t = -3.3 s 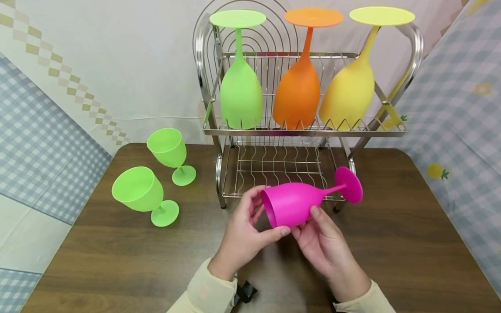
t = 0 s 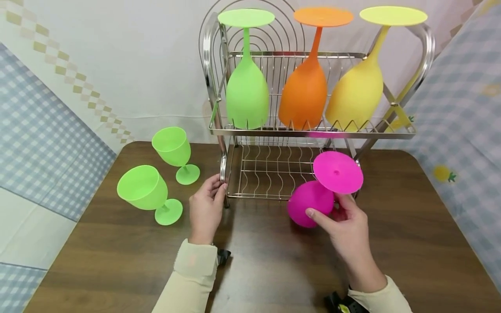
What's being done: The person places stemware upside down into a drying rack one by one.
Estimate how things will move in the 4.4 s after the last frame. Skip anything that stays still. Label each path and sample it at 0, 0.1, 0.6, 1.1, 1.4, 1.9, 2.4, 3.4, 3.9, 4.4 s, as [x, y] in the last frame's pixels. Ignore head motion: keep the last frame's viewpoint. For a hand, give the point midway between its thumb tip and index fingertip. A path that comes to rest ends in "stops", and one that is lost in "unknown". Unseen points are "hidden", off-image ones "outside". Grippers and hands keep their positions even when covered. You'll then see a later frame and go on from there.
magenta plastic goblet: [315, 199] [317, 198] [316, 192] [316, 185] [317, 183] [317, 179] [317, 177] [318, 171] stops
right hand: [316, 195] [318, 193] [319, 185] [319, 179] [321, 176] [321, 173] [320, 169] [323, 165] stops

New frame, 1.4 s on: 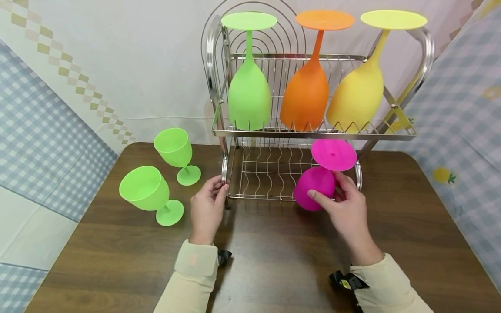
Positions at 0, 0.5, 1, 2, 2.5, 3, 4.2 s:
magenta plastic goblet: [318, 183] [318, 180] [318, 177] [319, 172] [319, 173] [320, 174] [323, 174]
right hand: [321, 177] [322, 174] [321, 170] [324, 166] [323, 167] [325, 168] [332, 180]

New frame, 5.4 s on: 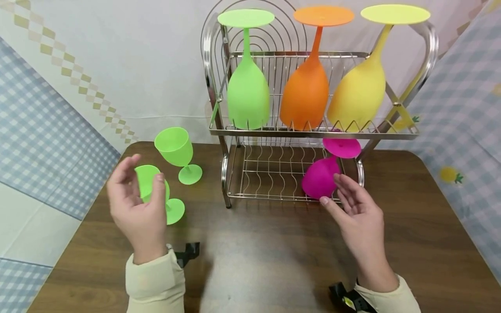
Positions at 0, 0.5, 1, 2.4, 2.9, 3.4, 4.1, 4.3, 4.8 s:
green plastic goblet: [149, 188] [149, 188] [146, 187] [196, 179] [249, 186] [266, 188] [278, 216] [282, 218] [278, 210]
left hand: [150, 167] [137, 170] [140, 173] [166, 165] [218, 169] [236, 176] [254, 210] [258, 215] [257, 209]
right hand: [331, 186] [330, 187] [329, 188] [317, 193] [309, 204] [318, 204] [333, 210] [336, 210] [330, 202]

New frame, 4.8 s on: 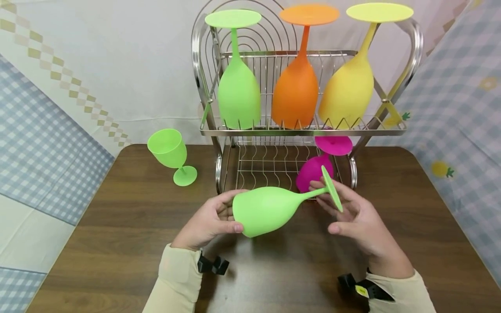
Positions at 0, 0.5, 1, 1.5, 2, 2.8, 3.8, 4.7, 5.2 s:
green plastic goblet: [272, 209] [284, 201] [295, 202] [303, 198] [304, 197] [297, 198] [292, 188] [290, 180] [289, 179]
left hand: [251, 208] [263, 204] [277, 209] [256, 191] [221, 177] stops
right hand: [323, 199] [297, 202] [304, 193] [309, 191] [308, 191] [298, 195] [293, 182] [292, 172] [292, 171]

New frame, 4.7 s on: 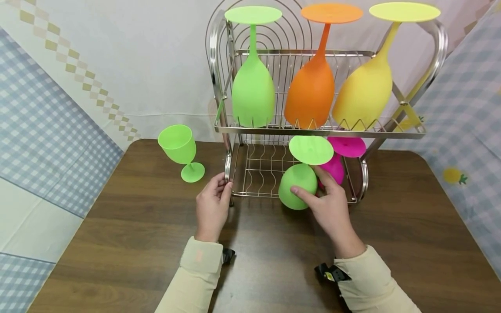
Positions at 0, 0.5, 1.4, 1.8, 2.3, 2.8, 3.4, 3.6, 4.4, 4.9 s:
green plastic goblet: [300, 181] [299, 179] [298, 177] [295, 176] [296, 176] [296, 175] [294, 172] [293, 172] [289, 172] [287, 174]
right hand: [302, 173] [302, 172] [300, 170] [298, 167] [298, 168] [299, 168] [297, 165] [296, 163] [291, 165] [289, 167]

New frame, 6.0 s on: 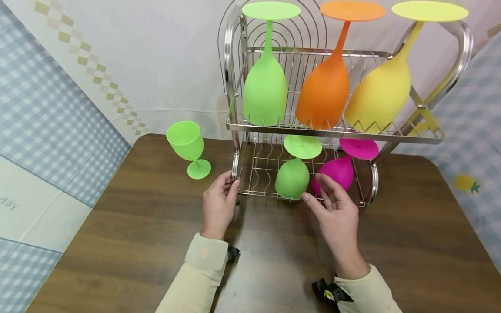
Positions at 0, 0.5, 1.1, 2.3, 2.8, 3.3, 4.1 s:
green plastic goblet: [188, 144] [188, 144] [188, 144] [188, 142] [190, 155] [204, 172] [289, 195]
left hand: [239, 177] [223, 170] [198, 168] [183, 137] [188, 149] [205, 167] [289, 191]
right hand: [314, 184] [315, 185] [313, 186] [309, 187] [307, 187] [305, 190] [297, 202]

